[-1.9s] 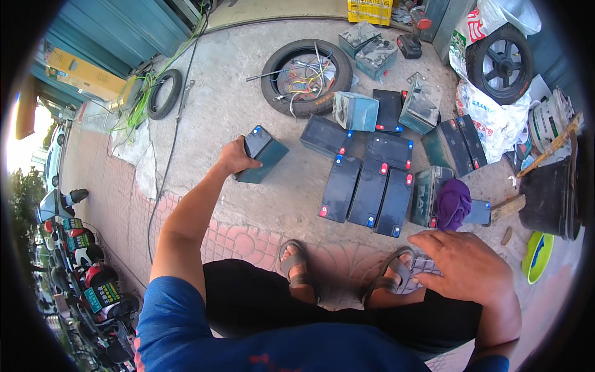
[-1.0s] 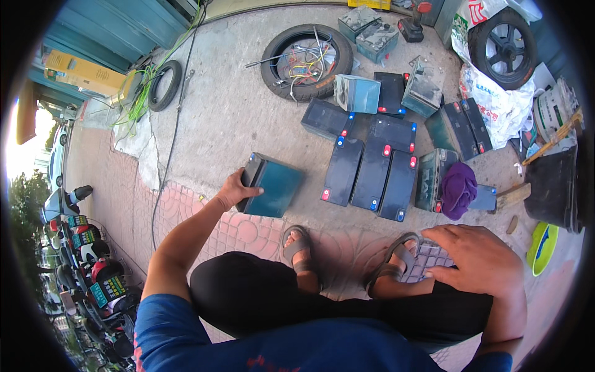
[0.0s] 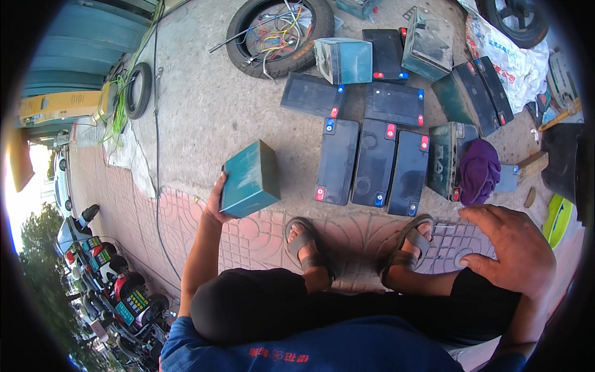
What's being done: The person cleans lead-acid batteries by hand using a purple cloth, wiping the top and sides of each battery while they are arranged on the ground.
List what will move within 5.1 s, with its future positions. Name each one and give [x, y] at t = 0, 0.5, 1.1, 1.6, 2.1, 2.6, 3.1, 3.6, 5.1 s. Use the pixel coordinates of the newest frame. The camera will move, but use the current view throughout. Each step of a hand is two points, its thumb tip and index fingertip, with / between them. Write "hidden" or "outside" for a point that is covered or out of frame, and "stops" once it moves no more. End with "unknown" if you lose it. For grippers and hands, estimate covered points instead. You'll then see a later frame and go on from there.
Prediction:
teal lead-acid battery with black top: [249, 179] [251, 178] [244, 197] [254, 211] [250, 208] [247, 206] [232, 191] [239, 171] [276, 196]
left hand: [222, 173]/[245, 175] [262, 178]/[237, 172] [259, 209]/[245, 182] [276, 228]/[274, 216] [269, 224]/[260, 206] [249, 222]/[241, 195] [246, 181]/[259, 170] [269, 153]/[247, 159] [285, 219]/[255, 187]
right hand: [467, 262]/[469, 213] [458, 257]/[456, 208] [432, 259]/[431, 210] [431, 262]/[428, 216] [443, 265]/[444, 219] [459, 263]/[459, 216] [451, 251]/[451, 205] [451, 254]/[451, 207] [472, 265]/[476, 220]

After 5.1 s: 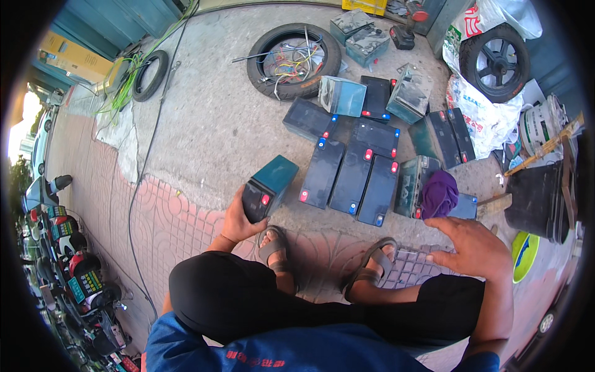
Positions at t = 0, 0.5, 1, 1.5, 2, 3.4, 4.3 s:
teal lead-acid battery with black top: [269, 188] [286, 171] [296, 172] [290, 177] stops
teal lead-acid battery with black top: [342, 97] [342, 97] [342, 97] [342, 97] [343, 98] [486, 90] [479, 138]
purple cloth: [439, 194] [439, 194] [439, 194] [430, 190] [429, 192] [529, 141] [526, 63]
left hand: [265, 219]/[245, 184] [286, 177]/[272, 152] [298, 153]/[289, 146] [339, 95]/[309, 87] [344, 75]/[330, 98] [419, 34]/[454, 77] [407, 96]/[481, 97]
right hand: [432, 257]/[434, 222] [438, 263]/[440, 225] [447, 256]/[448, 217] [428, 219]/[444, 173] [424, 212]/[436, 180] [526, 104]/[499, 72] unknown

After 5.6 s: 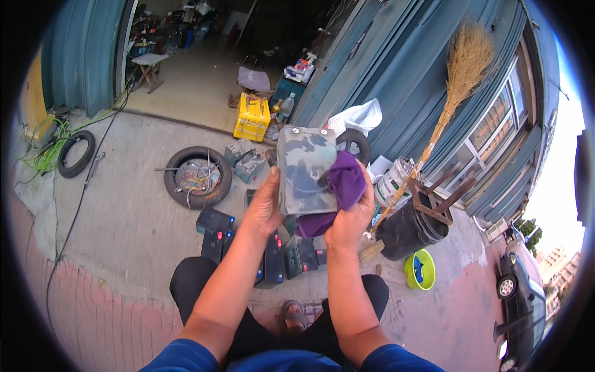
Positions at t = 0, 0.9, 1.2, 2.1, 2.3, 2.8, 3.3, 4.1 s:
teal lead-acid battery with black top: [307, 171] [297, 188] [299, 190] [287, 187] [277, 213] [300, 218] [302, 212] [274, 193]
purple cloth: [342, 184] [321, 165] [324, 159] [323, 212] [281, 195] [300, 190] [291, 179] [259, 190]
left hand: [272, 167]/[298, 160] [272, 185]/[292, 175] [275, 188]/[292, 177] [267, 182]/[286, 176] [261, 189]/[281, 185] [281, 207]/[296, 200] [288, 200]/[299, 192] [256, 184]/[280, 172]
right hand: [336, 183]/[344, 162] [322, 174]/[321, 154] [327, 166]/[323, 148] [335, 202]/[329, 182] [296, 195]/[282, 176] [314, 190]/[305, 175] [305, 184]/[297, 167] [279, 210]/[261, 181]

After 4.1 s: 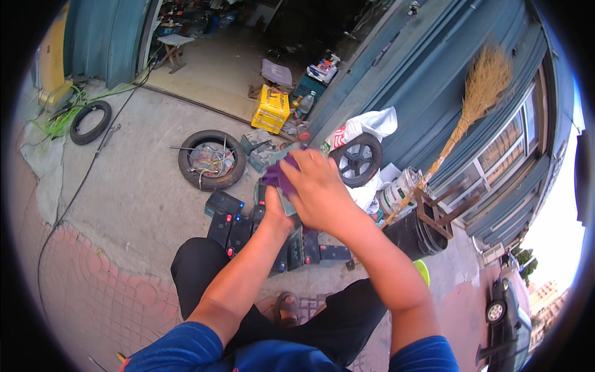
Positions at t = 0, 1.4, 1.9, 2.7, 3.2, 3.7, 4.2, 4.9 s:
teal lead-acid battery with black top: [290, 181] [286, 176] [285, 179] [280, 191] [282, 187] [282, 182] [290, 179] [327, 213]
purple cloth: [281, 174] [278, 196] [302, 211] [289, 222] [315, 200] [323, 204] [310, 199] [318, 155]
left hand: [275, 170]/[299, 162] [255, 170]/[293, 163] [264, 164]/[291, 166] [252, 172]/[284, 176] [265, 172]/[289, 169] [263, 170]/[286, 168] [282, 169]/[300, 161] [323, 203]/[320, 176]
right hand: [297, 196]/[284, 165] [298, 215]/[292, 201] [304, 211]/[319, 205] [288, 223]/[301, 215] [313, 208]/[326, 198] [310, 219]/[318, 211] [319, 210]/[309, 194] [329, 152]/[318, 146]

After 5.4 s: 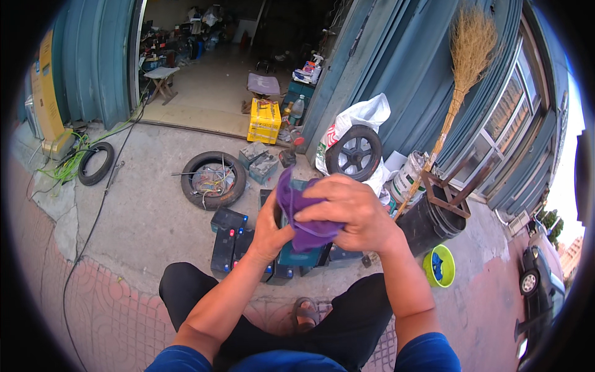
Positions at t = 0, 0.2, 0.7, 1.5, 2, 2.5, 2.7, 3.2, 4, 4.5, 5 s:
teal lead-acid battery with black top: [305, 232] [315, 232] [317, 235] [295, 221] [294, 215] [302, 213] [300, 211] [319, 224] [338, 244] [331, 244] [324, 248]
purple cloth: [306, 214] [297, 205] [310, 208] [349, 226] [334, 222] [326, 219] [321, 220] [308, 224] [286, 230] stops
left hand: [306, 224]/[291, 180] [308, 223]/[297, 188] [315, 232]/[300, 194] [277, 202]/[284, 197] [260, 199]/[292, 195] [269, 199]/[293, 194] [276, 197]/[297, 197] [288, 202]/[312, 215] [275, 194]/[284, 204] [276, 197]/[283, 204] [268, 197]/[278, 203]
right hand: [322, 225]/[304, 215] [298, 198]/[288, 186] [313, 206]/[302, 189] [366, 206]/[364, 196] [345, 214]/[341, 204] [335, 205]/[345, 194] [313, 221]/[317, 215] [324, 224]/[315, 232] [331, 241]/[338, 249] [319, 239]/[334, 247] [318, 208]/[310, 219]

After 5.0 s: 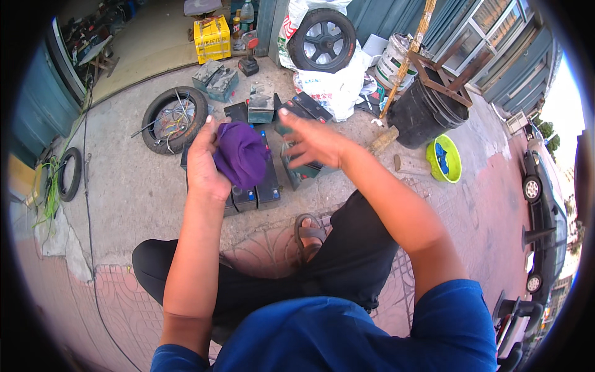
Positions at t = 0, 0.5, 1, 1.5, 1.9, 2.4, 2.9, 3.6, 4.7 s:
teal lead-acid battery with black top: [308, 158] [308, 158] [308, 158] [308, 158] [313, 146] [313, 146] [311, 144] [315, 145] [314, 136]
purple cloth: [241, 153] [275, 133] [292, 111] [355, 134] [329, 140] [320, 151] [314, 161] [354, 122] [349, 136]
left hand: [209, 118]/[227, 120] [251, 122]/[257, 119] [278, 101]/[299, 94] [292, 139]/[282, 146] [292, 147]/[296, 156] [293, 149]/[296, 158] [292, 148]/[294, 157] [300, 150]/[288, 159] [309, 161]/[295, 124]
right hand: [279, 110]/[279, 125] [289, 116]/[284, 113] [293, 136]/[307, 100] [358, 135]/[365, 123] [338, 151]/[333, 139] [328, 160]/[324, 150] [326, 160]/[322, 154] [352, 125]/[353, 122] [349, 135]/[351, 127]

